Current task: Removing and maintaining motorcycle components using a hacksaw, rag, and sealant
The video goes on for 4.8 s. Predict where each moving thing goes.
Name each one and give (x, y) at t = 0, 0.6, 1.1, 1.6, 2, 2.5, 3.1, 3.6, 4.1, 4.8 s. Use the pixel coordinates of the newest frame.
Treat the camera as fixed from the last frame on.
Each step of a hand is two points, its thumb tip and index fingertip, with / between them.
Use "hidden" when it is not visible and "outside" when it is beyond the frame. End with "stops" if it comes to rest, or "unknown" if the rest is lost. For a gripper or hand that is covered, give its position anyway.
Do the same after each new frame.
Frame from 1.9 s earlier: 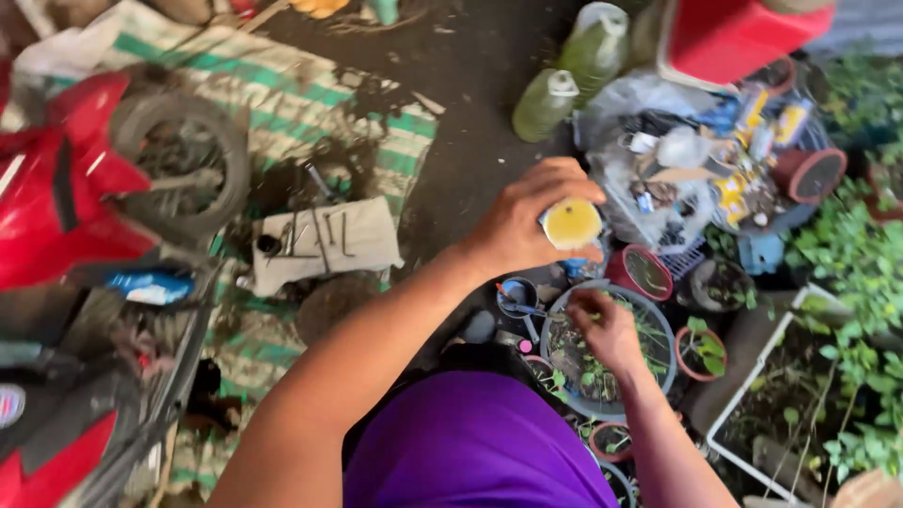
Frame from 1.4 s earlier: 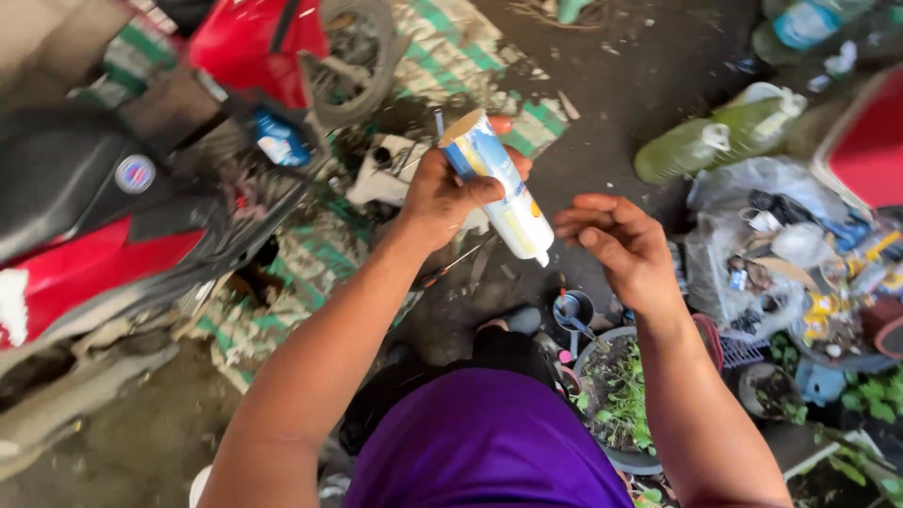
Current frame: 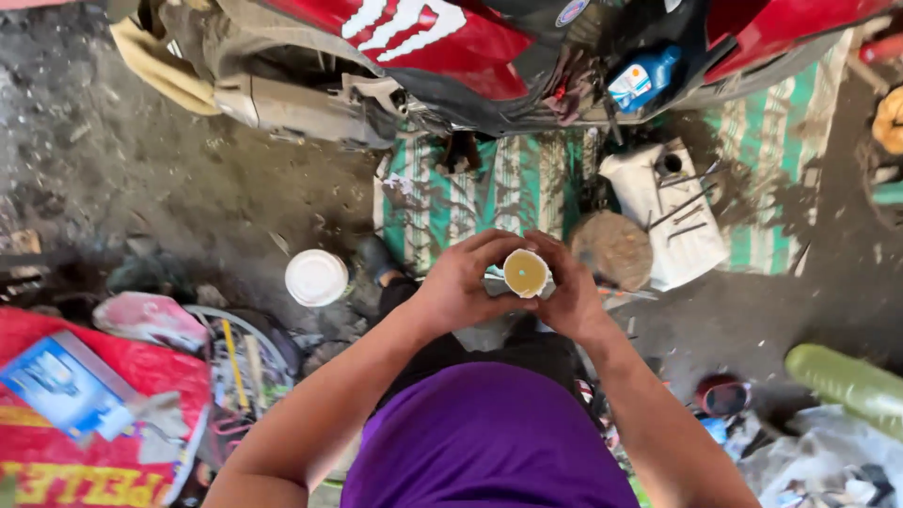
blue and white cut-open plastic tube: (523, 275) (469, 262) (497, 268) (493, 253) (501, 253) (490, 254) (351, 186) (376, 121) (390, 107) (396, 107)
left hand: (538, 308)/(533, 249) (467, 264)/(481, 228) (490, 271)/(509, 238) (483, 255)/(507, 215) (496, 258)/(514, 214) (484, 262)/(494, 215) (349, 196)/(352, 160) (369, 130)/(373, 104) (384, 116)/(387, 92) (389, 119)/(392, 86)
right hand: (515, 299)/(533, 239) (509, 282)/(537, 245) (524, 252)/(536, 234) (539, 287)/(554, 262) (514, 274)/(531, 258) (490, 265)/(517, 244) (438, 248)/(446, 242) (397, 211)/(404, 205) (424, 183)/(429, 174) (418, 193)/(423, 184)

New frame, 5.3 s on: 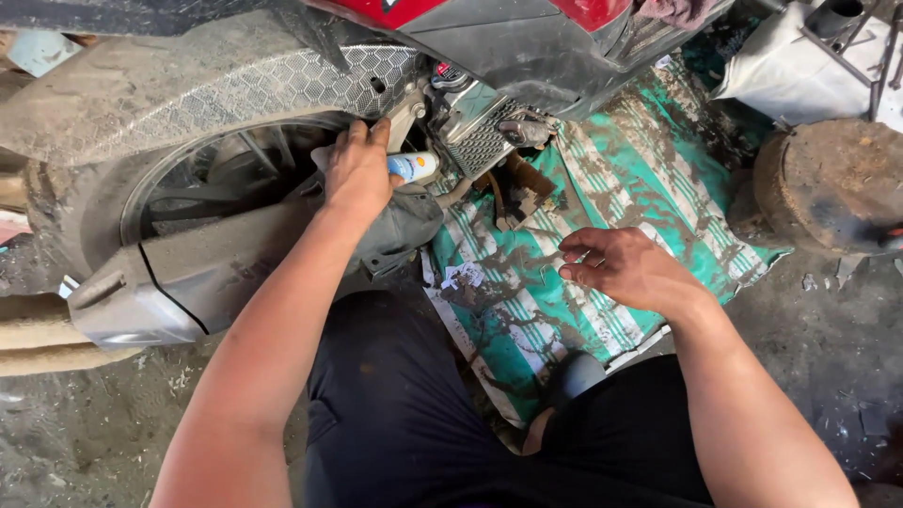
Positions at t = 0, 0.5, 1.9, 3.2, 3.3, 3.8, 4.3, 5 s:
blue motor oil bottle: outside outside outside outside outside outside outside (767, 174)
dirty maroon rag: (680, 11) (680, 11) (680, 11) (676, 17) (679, 9) (670, 9) outside outside
left hand: (398, 185)/(383, 122) (464, 194)/(465, 173) (626, 256)/(601, 256) (684, 42)/(680, 50) (683, 32)/(682, 41) (688, 39)/(682, 37) (682, 59)/(693, 30) (822, 160)/(784, 145)
right hand: (569, 273)/(566, 251) (573, 271)/(550, 243) (639, 309)/(647, 301) (716, 42)/(709, 54) (725, 24)/(708, 44) outside outside (738, 256)/(740, 230)

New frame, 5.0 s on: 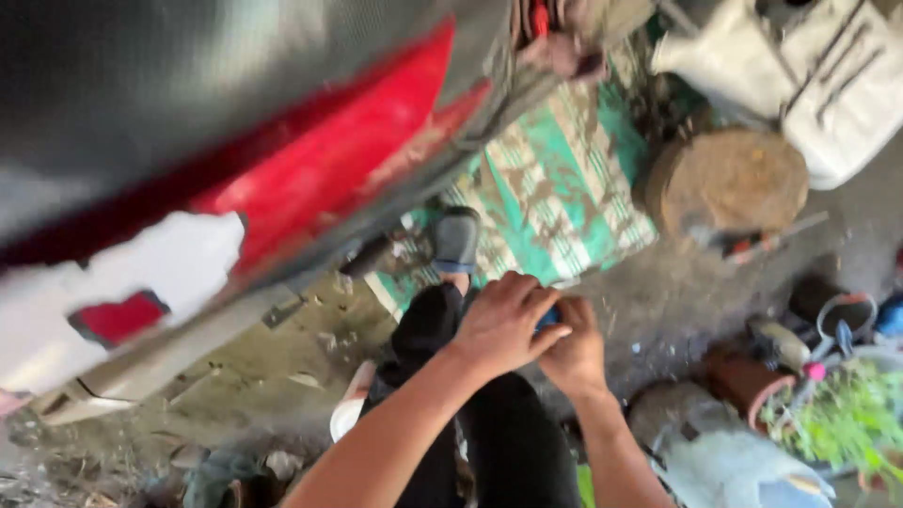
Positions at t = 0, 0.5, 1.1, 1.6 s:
blue motor oil bottle: (547, 316) (418, 367) (338, 376) (365, 425)
left hand: (568, 335)/(556, 306) (445, 361)/(447, 347) (415, 405)/(419, 396) (396, 399)/(400, 389)
right hand: (543, 338)/(551, 316) (427, 352)/(430, 340) (436, 356)/(432, 339) (401, 374)/(414, 341)

